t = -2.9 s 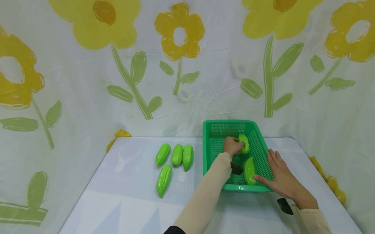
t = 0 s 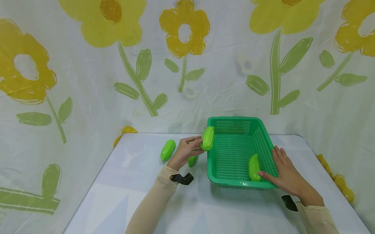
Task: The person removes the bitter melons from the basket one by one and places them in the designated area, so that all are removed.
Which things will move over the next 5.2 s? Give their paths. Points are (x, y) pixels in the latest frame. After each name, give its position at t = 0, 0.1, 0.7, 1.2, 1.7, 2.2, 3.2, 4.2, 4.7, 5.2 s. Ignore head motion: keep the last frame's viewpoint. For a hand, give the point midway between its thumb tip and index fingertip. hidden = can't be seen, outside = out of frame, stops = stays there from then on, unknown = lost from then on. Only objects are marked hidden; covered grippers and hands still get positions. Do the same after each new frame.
green bitter melon: (207, 138) (204, 138) (187, 145) (171, 149) (159, 160) (157, 166) (157, 173) stops
left hand: (202, 139) (199, 139) (180, 145) (163, 151) (152, 162) (149, 168) (149, 175) stops

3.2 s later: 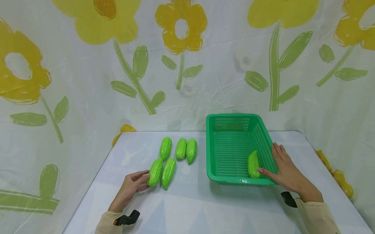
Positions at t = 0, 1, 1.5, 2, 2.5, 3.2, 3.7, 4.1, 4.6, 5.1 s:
left hand: (148, 174) (148, 176) (148, 176) (149, 177) (143, 171) (148, 160) (162, 154) (177, 144) (207, 137) (232, 143)

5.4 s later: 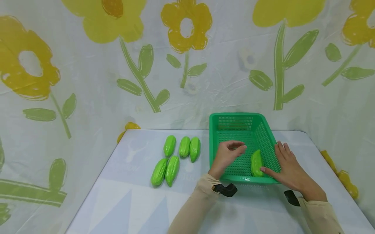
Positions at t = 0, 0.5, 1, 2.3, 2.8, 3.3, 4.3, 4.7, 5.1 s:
green bitter melon: (257, 163) (257, 163) (257, 164) (258, 163) (259, 163) (259, 162) (254, 157) (252, 155) (249, 154)
left hand: (246, 146) (257, 150) (255, 154) (258, 169) (258, 168) (258, 162) (251, 155) (249, 154) (247, 154)

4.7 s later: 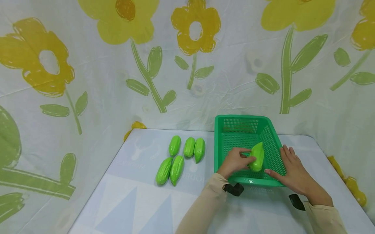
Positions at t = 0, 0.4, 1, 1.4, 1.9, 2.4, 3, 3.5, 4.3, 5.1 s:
green bitter melon: (257, 157) (254, 156) (248, 154) (235, 149) (224, 148) (215, 148) (206, 149) (201, 152) (194, 156) (192, 162)
left hand: (255, 156) (252, 156) (244, 153) (230, 149) (219, 148) (210, 148) (201, 149) (195, 152) (189, 157) (187, 162)

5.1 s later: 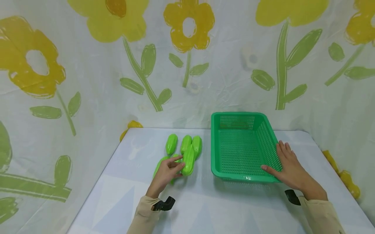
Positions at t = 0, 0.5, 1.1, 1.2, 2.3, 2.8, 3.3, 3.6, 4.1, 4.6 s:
green bitter melon: (188, 161) (188, 163) (188, 166) (188, 166) (188, 171) stops
left hand: (183, 161) (183, 164) (184, 166) (184, 166) (183, 170) (183, 171) (183, 172) (183, 172) (177, 162) unknown

